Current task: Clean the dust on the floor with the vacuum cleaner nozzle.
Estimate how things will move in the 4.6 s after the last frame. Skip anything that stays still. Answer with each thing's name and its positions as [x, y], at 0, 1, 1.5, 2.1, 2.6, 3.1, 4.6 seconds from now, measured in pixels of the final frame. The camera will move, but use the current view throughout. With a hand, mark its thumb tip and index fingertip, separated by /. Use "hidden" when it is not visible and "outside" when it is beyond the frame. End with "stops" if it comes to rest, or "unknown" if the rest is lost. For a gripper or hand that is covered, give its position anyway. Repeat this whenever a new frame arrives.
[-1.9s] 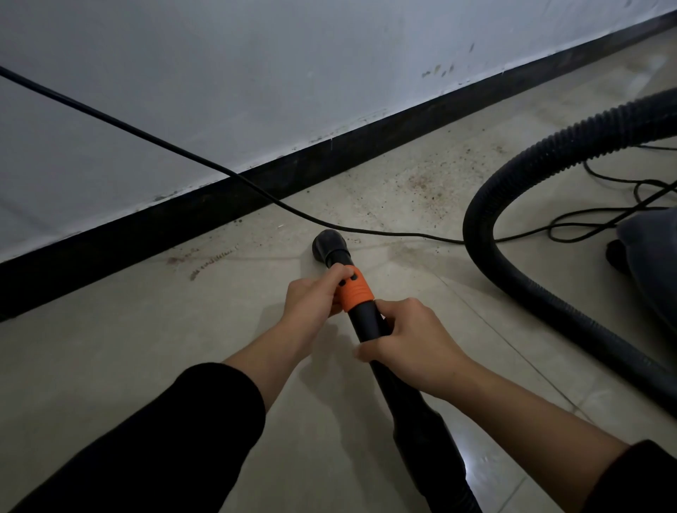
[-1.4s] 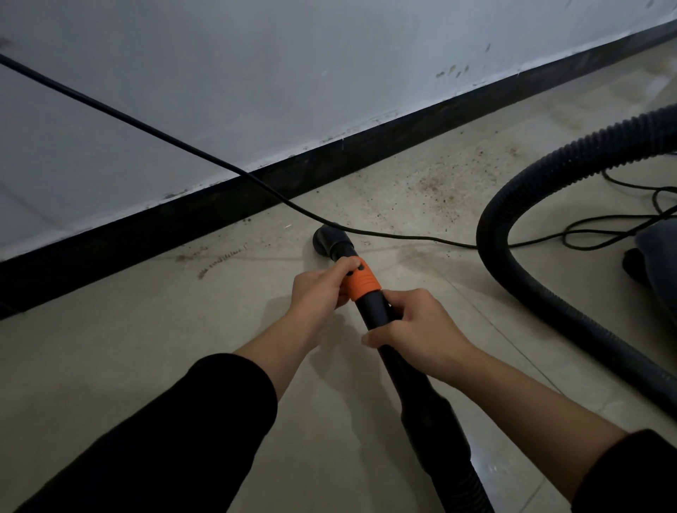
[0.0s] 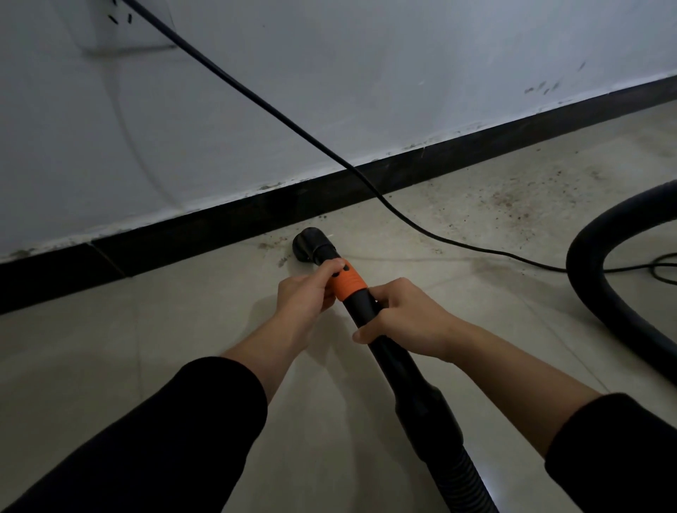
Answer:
black vacuum nozzle wand with orange collar: [360, 304] [302, 309] [288, 303] [312, 293] [347, 279] [372, 270] [484, 325]
left hand: [342, 263]/[335, 275] [283, 271]/[282, 278] [266, 265]/[267, 270] [291, 259]/[291, 263] [327, 246]/[327, 253] [357, 234]/[355, 242] [462, 280]/[453, 292]
right hand: [357, 336]/[370, 327] [300, 339]/[305, 324] [287, 329]/[287, 311] [312, 320]/[310, 300] [347, 306]/[347, 291] [370, 292]/[368, 276] [483, 357]/[476, 331]

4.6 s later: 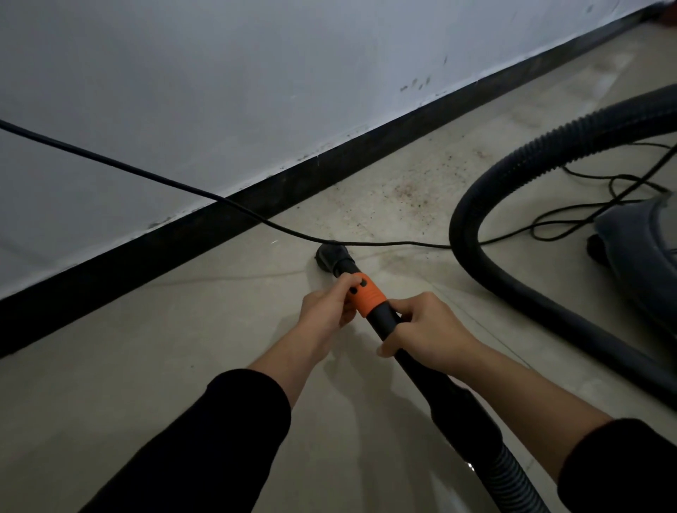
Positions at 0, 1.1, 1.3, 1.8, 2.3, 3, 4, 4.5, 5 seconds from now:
black vacuum nozzle wand with orange collar: [382, 317] [496, 374] [496, 377] [485, 345] [469, 327] [441, 280] [461, 344] [486, 336] [464, 312]
left hand: [359, 279]/[355, 291] [462, 323]/[452, 335] [462, 323]/[453, 336] [461, 297]/[455, 310] [450, 282]/[446, 297] [426, 231]/[418, 246] [446, 295]/[437, 311] [470, 288]/[466, 304] [451, 269]/[453, 280]
right hand: [379, 350]/[373, 326] [501, 415]/[485, 384] [499, 418]/[483, 382] [485, 381]/[477, 355] [465, 359]/[462, 339] [433, 313]/[429, 287] [455, 379]/[451, 352] [479, 367]/[475, 341] [454, 339]/[453, 320]

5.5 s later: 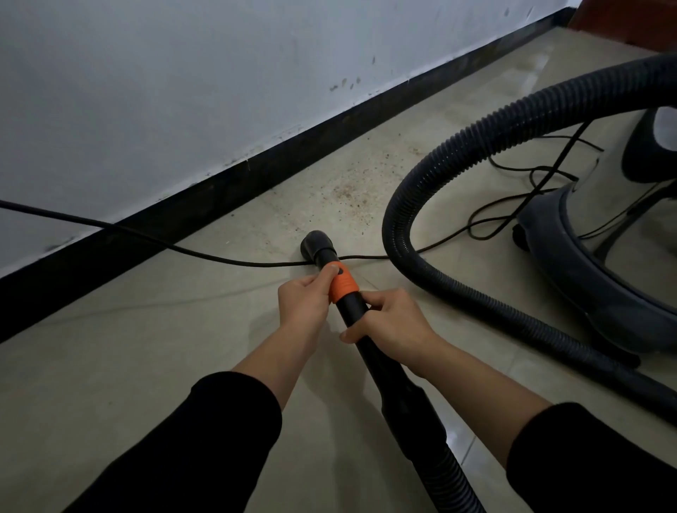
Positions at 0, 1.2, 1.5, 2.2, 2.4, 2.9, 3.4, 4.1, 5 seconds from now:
black vacuum nozzle wand with orange collar: [352, 308] [278, 292] [264, 283] [245, 266] [244, 263] [277, 246] [309, 241] [326, 249] [303, 240]
left hand: [339, 265]/[339, 280] [255, 254]/[257, 280] [243, 251]/[243, 277] [242, 238]/[237, 261] [237, 234]/[231, 260] [265, 225]/[260, 244] [295, 222]/[290, 235] [310, 227]/[301, 240] [293, 216]/[284, 239]
right hand: [344, 338]/[339, 313] [277, 321]/[270, 306] [262, 310]/[256, 296] [246, 304]/[239, 275] [247, 291]/[240, 269] [292, 262]/[281, 253] [323, 266]/[310, 249] [345, 268]/[328, 256] [315, 252]/[308, 240]

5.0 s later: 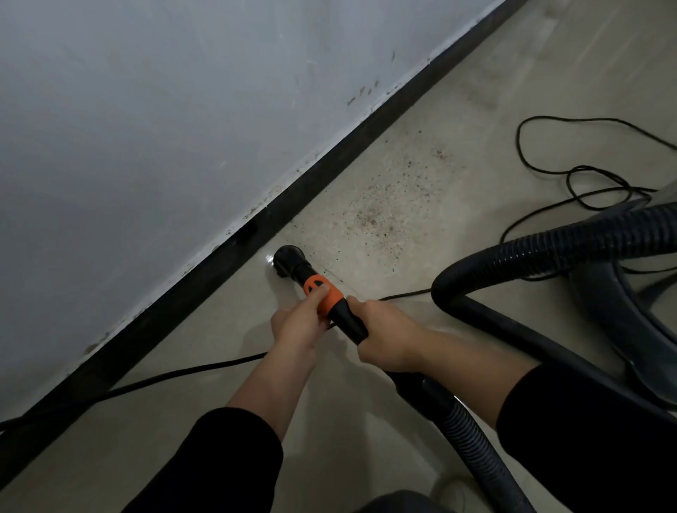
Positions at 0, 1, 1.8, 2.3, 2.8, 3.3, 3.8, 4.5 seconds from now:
black vacuum nozzle wand with orange collar: [344, 316] [421, 343] [457, 339] [439, 311] [417, 313] [376, 314] [351, 304] [339, 282]
left hand: [329, 287]/[319, 302] [408, 312]/[399, 324] [451, 305]/[441, 319] [435, 277]/[428, 296] [412, 281]/[405, 300] [368, 280]/[358, 301] [338, 272]/[332, 292] [328, 256]/[325, 270]
right hand: [362, 341]/[352, 324] [437, 381]/[421, 351] [469, 378]/[456, 350] [447, 348]/[436, 318] [429, 350]/[414, 321] [389, 349]/[378, 324] [365, 335]/[354, 311] [354, 308]/[341, 286]

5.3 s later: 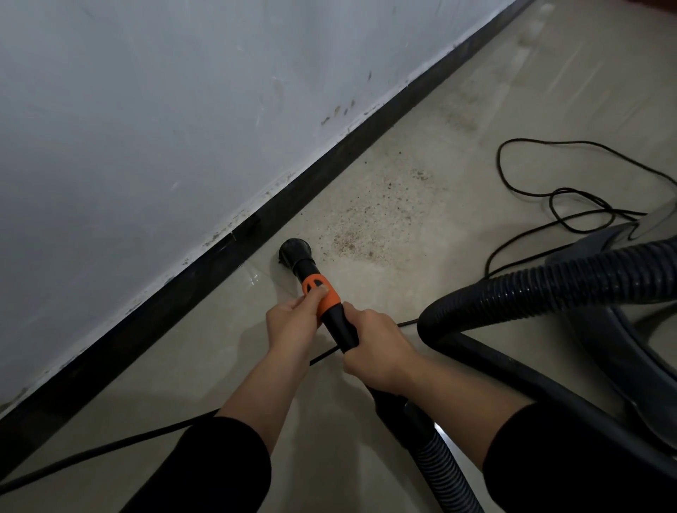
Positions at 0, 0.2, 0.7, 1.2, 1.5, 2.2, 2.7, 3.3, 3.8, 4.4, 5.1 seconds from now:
black vacuum nozzle wand with orange collar: [336, 320] [342, 322] [370, 326] [389, 336] [402, 351] [423, 378] [404, 339] [397, 321] [370, 310] [338, 304] [322, 285]
left hand: [327, 289]/[326, 300] [334, 290]/[333, 303] [363, 293]/[361, 304] [384, 302]/[383, 314] [400, 312]/[397, 322] [420, 337]/[417, 351] [405, 302]/[399, 315] [405, 288]/[399, 297] [375, 274]/[363, 287] [338, 268]/[328, 287] [319, 253]/[312, 272]
right hand: [352, 352]/[343, 329] [358, 354]/[348, 331] [382, 359]/[373, 335] [397, 374]/[391, 348] [410, 391]/[403, 360] [428, 426]/[423, 392] [406, 375]/[411, 364] [391, 352]/[400, 329] [368, 338]/[372, 321] [337, 337]/[341, 320] [330, 314]/[330, 300]

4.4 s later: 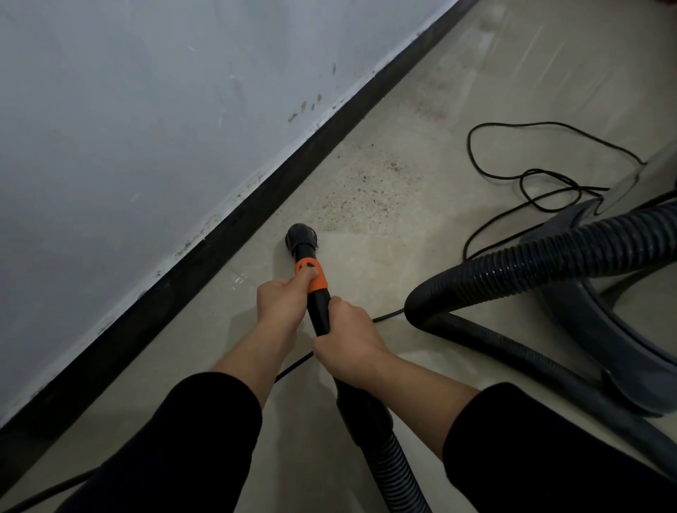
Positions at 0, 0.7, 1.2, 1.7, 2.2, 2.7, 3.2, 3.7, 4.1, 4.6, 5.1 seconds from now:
black vacuum nozzle wand with orange collar: [318, 304] [302, 285] [303, 265] [324, 272] [346, 279] [369, 288] [381, 296] [387, 321] [396, 357] [385, 333] [415, 199]
left hand: [316, 267]/[307, 287] [296, 254]/[291, 273] [299, 235]/[291, 250] [324, 242]/[318, 253] [348, 247]/[341, 258] [374, 257]/[369, 265] [388, 266]/[382, 273] [396, 286]/[385, 296] [398, 317]/[387, 329] [377, 288]/[373, 301] [419, 119]/[426, 129]
right hand: [319, 337]/[322, 319] [311, 314]/[310, 300] [306, 288]/[307, 276] [320, 296]/[328, 281] [337, 309]/[349, 288] [356, 326]/[377, 287] [369, 331]/[399, 283] [378, 366]/[400, 314] [395, 414]/[398, 369] [387, 380]/[393, 347] outside/[667, 78]

